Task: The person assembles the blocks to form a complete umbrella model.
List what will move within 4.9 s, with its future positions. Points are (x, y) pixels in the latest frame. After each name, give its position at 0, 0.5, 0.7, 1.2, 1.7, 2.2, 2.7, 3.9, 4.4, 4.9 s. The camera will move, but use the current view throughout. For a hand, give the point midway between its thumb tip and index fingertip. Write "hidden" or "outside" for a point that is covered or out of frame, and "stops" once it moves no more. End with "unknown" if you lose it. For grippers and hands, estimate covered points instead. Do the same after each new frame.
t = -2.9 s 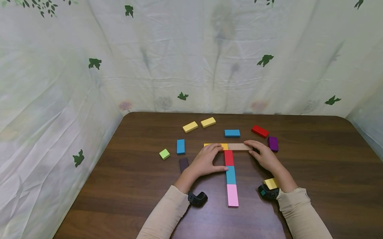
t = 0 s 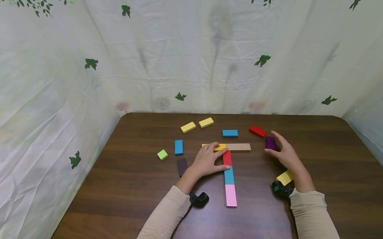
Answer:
purple block: (271, 143) (270, 144) (270, 145) (267, 144) (260, 144) (258, 145) (255, 144) stops
right hand: (262, 140) (263, 143) (263, 144) (260, 144) (253, 144) (250, 145) (248, 144) (246, 142) (243, 136) (236, 131)

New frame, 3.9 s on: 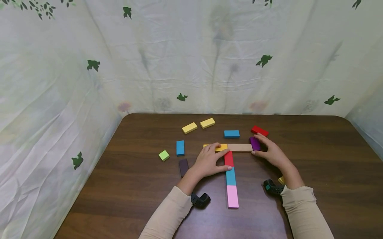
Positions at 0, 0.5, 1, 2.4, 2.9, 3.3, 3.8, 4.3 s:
blue block: (232, 134) (232, 134) (232, 134) (232, 134) (234, 131) (238, 129) (242, 128) (246, 129)
right hand: (247, 143) (245, 137) (237, 132) (228, 133) (230, 131) (234, 129) (238, 129) (243, 129)

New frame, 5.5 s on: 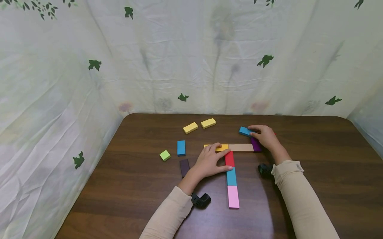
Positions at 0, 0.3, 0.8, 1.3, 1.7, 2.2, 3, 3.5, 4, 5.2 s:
red block: (267, 132) (267, 132) (267, 132) (267, 132) (267, 132) (267, 132) (267, 133) (267, 131) (261, 126) (242, 123)
right hand: (243, 131) (244, 131) (243, 131) (245, 128) (251, 125) (259, 127) (264, 133) (264, 131) (258, 127) (238, 122)

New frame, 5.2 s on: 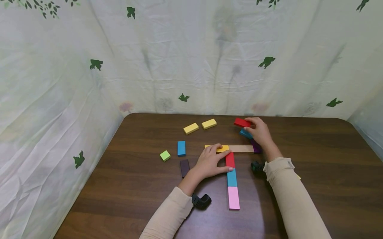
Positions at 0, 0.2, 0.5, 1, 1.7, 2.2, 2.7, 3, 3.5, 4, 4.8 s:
red block: (243, 123) (240, 123) (237, 124) (235, 125) stops
right hand: (239, 123) (236, 123) (234, 124) stops

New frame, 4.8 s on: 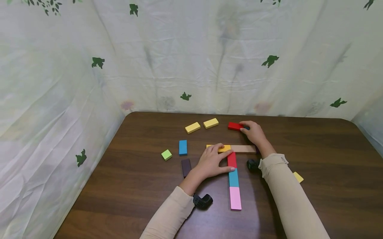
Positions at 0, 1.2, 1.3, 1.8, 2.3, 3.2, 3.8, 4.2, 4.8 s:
right hand: (234, 126) (236, 121) (236, 119) (243, 118) (245, 127) unknown

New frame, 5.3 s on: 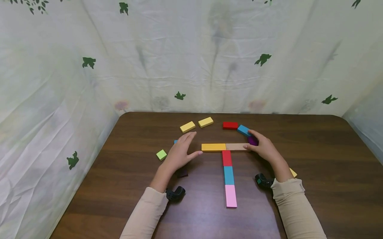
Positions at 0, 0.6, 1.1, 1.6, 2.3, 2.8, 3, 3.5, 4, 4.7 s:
blue block: (176, 142) (176, 142) (178, 147) (179, 145) (187, 141) (192, 142) (194, 143) (197, 144) stops
left hand: (194, 142) (178, 141) (175, 144) (176, 143) (183, 141) (189, 142) (191, 142) (194, 143) stops

